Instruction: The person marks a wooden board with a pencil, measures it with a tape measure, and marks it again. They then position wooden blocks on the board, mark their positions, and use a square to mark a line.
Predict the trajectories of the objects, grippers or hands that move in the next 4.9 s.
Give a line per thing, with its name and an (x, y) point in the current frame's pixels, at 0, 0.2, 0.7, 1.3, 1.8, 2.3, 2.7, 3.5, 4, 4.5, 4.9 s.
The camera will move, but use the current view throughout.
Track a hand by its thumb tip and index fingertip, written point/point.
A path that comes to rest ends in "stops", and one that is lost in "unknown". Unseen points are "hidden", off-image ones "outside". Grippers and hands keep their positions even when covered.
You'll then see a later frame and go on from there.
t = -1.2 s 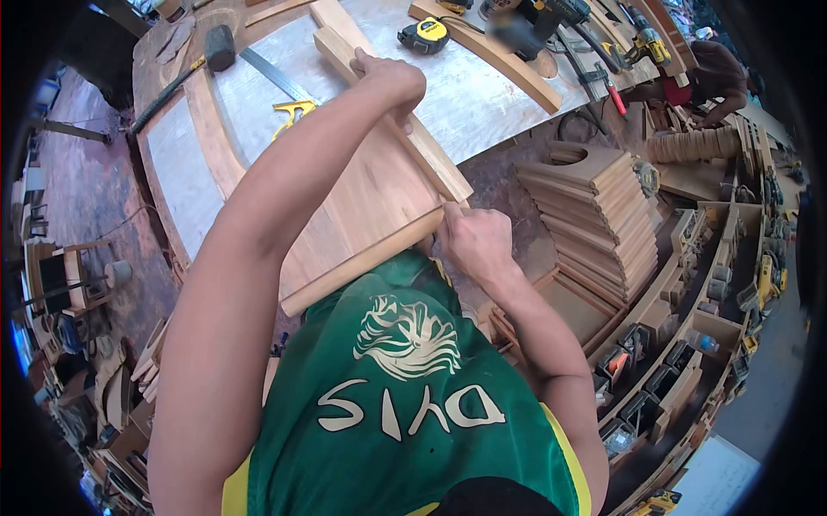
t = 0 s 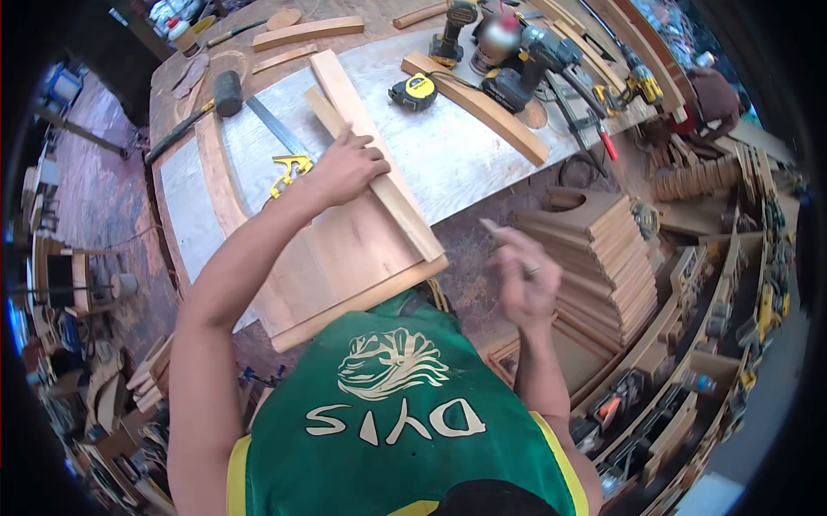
pale wooden block: (373, 174) (315, 145) (261, 141) stops
curved tan wooden block: (478, 103) (478, 103) (471, 104) (459, 102) (373, 95) (356, 124) (402, 108) (437, 136) (368, 56) (324, 124) (325, 132)
pencil: (512, 250) (568, 170) hidden hidden hidden (408, 153) (434, 148) (511, 135) (449, 132) (395, 134) (412, 142)
left hand: (362, 175)/(379, 164) (288, 138)/(306, 121) (247, 147)/(260, 122) (408, 251)/(383, 198) (382, 230)/(369, 194) (380, 218)/(371, 193) (381, 220)/(363, 189) (367, 209)/(365, 157) (397, 156)/(367, 133) (398, 205)/(371, 178) (391, 218)/(376, 195)
right hand: (503, 247)/(503, 233) (560, 169)/(562, 168) (504, 149)/(517, 142) (456, 189)/(447, 170) (381, 209)/(371, 159) (399, 203)/(376, 154) (397, 201)/(381, 162) (470, 192)/(484, 143) (466, 178)/(455, 127) (368, 194)/(355, 120) (389, 197)/(367, 123)

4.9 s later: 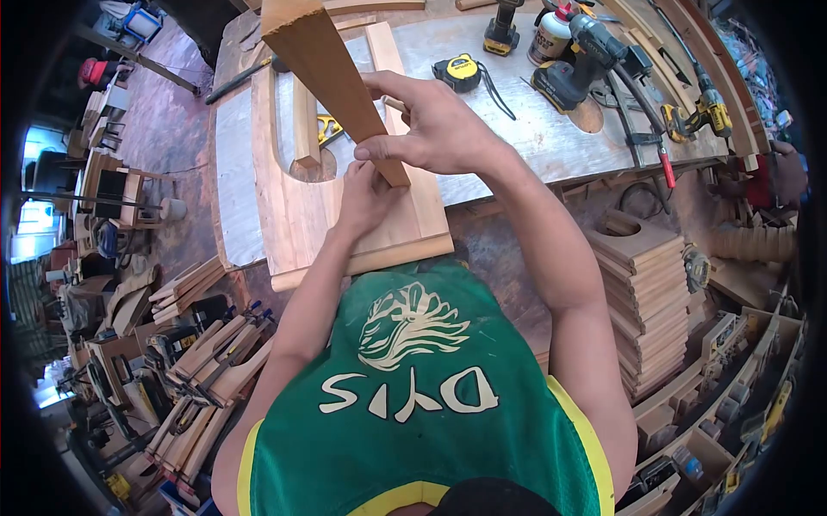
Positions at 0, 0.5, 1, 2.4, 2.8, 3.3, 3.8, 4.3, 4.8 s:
curved tan wooden block: (342, 93) (284, 126) (279, 127) (271, 134) (271, 133) (277, 121) (328, 103) (389, 89) (335, 98)
pencil: (395, 104) (547, 174) stops
left hand: (402, 187)/(392, 162) (403, 185)/(392, 173) (404, 187)/(391, 173) (403, 185)/(391, 171) (402, 186)/(390, 170) (403, 186)/(390, 170) (398, 191)/(382, 159) (389, 192)/(368, 145) (392, 190)/(381, 161)
right hand: (361, 154)/(356, 83) (528, 143)/(523, 146) (536, 144)/(528, 152) (536, 144)/(529, 152) (537, 144)/(528, 152) (536, 145)/(529, 152) (535, 146)/(529, 152) (527, 150)/(526, 153) (530, 150)/(528, 153)

